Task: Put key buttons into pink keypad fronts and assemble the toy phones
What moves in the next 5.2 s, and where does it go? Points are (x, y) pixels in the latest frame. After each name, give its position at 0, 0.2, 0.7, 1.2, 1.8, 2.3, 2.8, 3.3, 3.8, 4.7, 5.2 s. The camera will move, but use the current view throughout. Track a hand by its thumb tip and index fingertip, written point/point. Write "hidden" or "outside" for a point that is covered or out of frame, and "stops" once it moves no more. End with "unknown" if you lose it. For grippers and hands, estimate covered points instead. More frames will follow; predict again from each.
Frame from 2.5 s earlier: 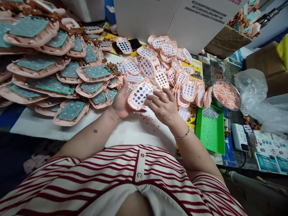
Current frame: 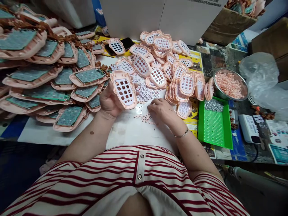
pink keypad front: (124, 90) (125, 91) (131, 95) (123, 90) (108, 83) (101, 79) (98, 78) (101, 80) (128, 93) (133, 98) (132, 95)
white key button sheet: hidden hidden hidden hidden hidden hidden hidden hidden (145, 89) (133, 97) (132, 93)
left hand: (111, 77)/(126, 76) (112, 78)/(127, 76) (119, 80)/(135, 81) (107, 77)/(122, 74) (89, 71)/(109, 63) (74, 68)/(98, 54) (69, 67)/(92, 53) (75, 69)/(97, 59) (115, 84)/(130, 80) (125, 96)/(138, 89) (120, 89)/(132, 91)
right hand: (152, 108)/(150, 111) (150, 104)/(147, 104) (133, 117)/(132, 109) (159, 85)/(156, 83) (150, 102)/(148, 100) (137, 97)/(136, 98) (134, 93)/(133, 90) (146, 97)/(139, 95) (153, 81)/(153, 85) (136, 95)/(142, 94) (129, 116)/(125, 101)

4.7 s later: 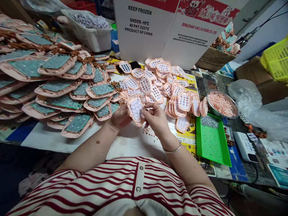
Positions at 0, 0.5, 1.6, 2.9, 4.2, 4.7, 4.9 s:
pink keypad front: (136, 110) (135, 108) (184, 124) stops
pink keypad front: (145, 85) (145, 85) (145, 85) (131, 104) (141, 116) stops
white key button sheet: (136, 109) (135, 106) (184, 124) stops
left hand: (131, 108)/(142, 103) (126, 103)/(136, 105) (112, 88)/(124, 88) (129, 99)/(136, 95) (136, 107)/(144, 108) stops
right hand: (140, 108)/(145, 108) (132, 126)/(129, 112) (148, 112)/(149, 107) (157, 121)/(155, 118) (151, 118)/(146, 117) (149, 119)/(143, 117) (147, 124)/(141, 117)

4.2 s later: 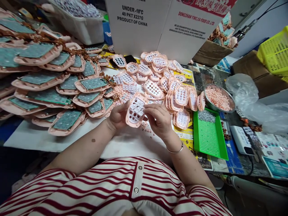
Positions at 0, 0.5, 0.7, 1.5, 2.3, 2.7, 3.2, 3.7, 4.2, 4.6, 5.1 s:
pink keypad front: (136, 111) (136, 111) (136, 110) (119, 93) (129, 100) (134, 105) (183, 116) (182, 119) (180, 118) stops
pink keypad front: (153, 89) (153, 89) (153, 89) (153, 89) (153, 89) (153, 89) (153, 89) (153, 89) (148, 87) (139, 96) (115, 95)
white key button sheet: (138, 107) (137, 109) (136, 109) (119, 92) (129, 100) (134, 104) (183, 115) (182, 119) (180, 118) stops
left hand: (131, 101)/(140, 101) (132, 102)/(138, 102) (132, 103)/(139, 102) (102, 82)/(124, 77) (120, 90)/(134, 84) (128, 97)/(140, 96) (128, 99)/(142, 95) (115, 86)/(128, 86) (112, 82)/(126, 83) (122, 88)/(134, 89) (99, 79)/(123, 81)
right hand: (147, 112)/(142, 111) (145, 113)/(139, 112) (143, 119)/(137, 111) (143, 126)/(142, 124) (150, 122)/(148, 121) (133, 126)/(131, 118) (177, 132)/(174, 126) (178, 124)/(176, 121) (149, 90)/(152, 86) (144, 92)/(142, 90) (138, 106)/(138, 109)

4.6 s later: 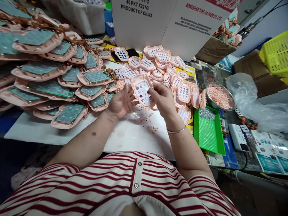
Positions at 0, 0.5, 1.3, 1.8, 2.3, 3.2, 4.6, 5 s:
pink keypad front: (144, 92) (121, 89) (135, 96) (138, 97) (138, 96) (138, 98) (119, 84) (117, 82)
left hand: (128, 83)/(139, 84) (106, 72)/(129, 76) (129, 93)/(141, 82) (131, 94)/(146, 89) (131, 95)/(145, 88) (128, 95)/(146, 90) (95, 69)/(123, 68) (91, 69)/(120, 65)
right hand: (149, 88)/(147, 85) (142, 102)/(142, 105) (150, 107)/(143, 103) (140, 109)/(138, 107) (135, 120)/(132, 111) (136, 124)/(134, 113) (153, 105)/(153, 104) (147, 109)/(147, 112)

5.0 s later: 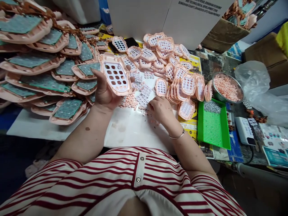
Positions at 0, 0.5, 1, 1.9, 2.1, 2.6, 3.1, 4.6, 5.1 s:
pink keypad front: (116, 75) (119, 77) (121, 77) (144, 92) (143, 93) (145, 95) (143, 95) (194, 109) (194, 109)
pink keypad front: (161, 88) (161, 88) (161, 88) (161, 88) (161, 88) (161, 88) (161, 88) (144, 96) (129, 83)
white key button sheet: (142, 100) (142, 100) (151, 84) (143, 92) (143, 92) (144, 92) (143, 94) (194, 109) (194, 109)
left hand: (86, 61)/(117, 55) (90, 59)/(121, 58) (102, 60)/(123, 61) (136, 85)/(148, 84) (134, 85)/(147, 83) (136, 88)/(150, 86) (131, 87)/(150, 88) (151, 108)/(147, 79) (119, 66)/(131, 67)
right hand: (149, 104)/(149, 107) (149, 104)/(147, 101) (157, 88)/(153, 88) (149, 105)/(141, 96) (149, 105)/(142, 96) (148, 104)/(145, 95) (143, 111)/(138, 100) (152, 79)/(147, 89) (155, 89)/(153, 90)

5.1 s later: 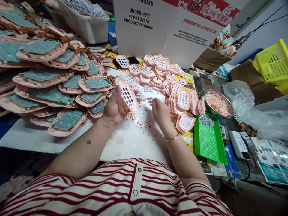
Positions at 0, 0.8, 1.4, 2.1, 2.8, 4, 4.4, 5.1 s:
pink keypad front: (128, 96) (141, 110) (127, 96) (127, 96) (138, 109) (187, 122) (190, 123) (186, 122)
white key button sheet: hidden (141, 108) (126, 96) (127, 95) (138, 108) (187, 121) (190, 123) (186, 122)
left hand: (121, 84)/(132, 83) (135, 100)/(144, 102) (114, 84)/(132, 85) (117, 86)/(132, 84) (134, 99)/(146, 98) (135, 100)/(148, 102) (133, 96)/(145, 99) (130, 94)/(142, 96)
right hand: (152, 102)/(150, 103) (150, 117)/(144, 107) (157, 110)/(156, 104) (150, 112)/(148, 112) (151, 113)/(147, 111) (183, 133)/(181, 127) (189, 135)/(184, 130) (199, 110)/(204, 106)

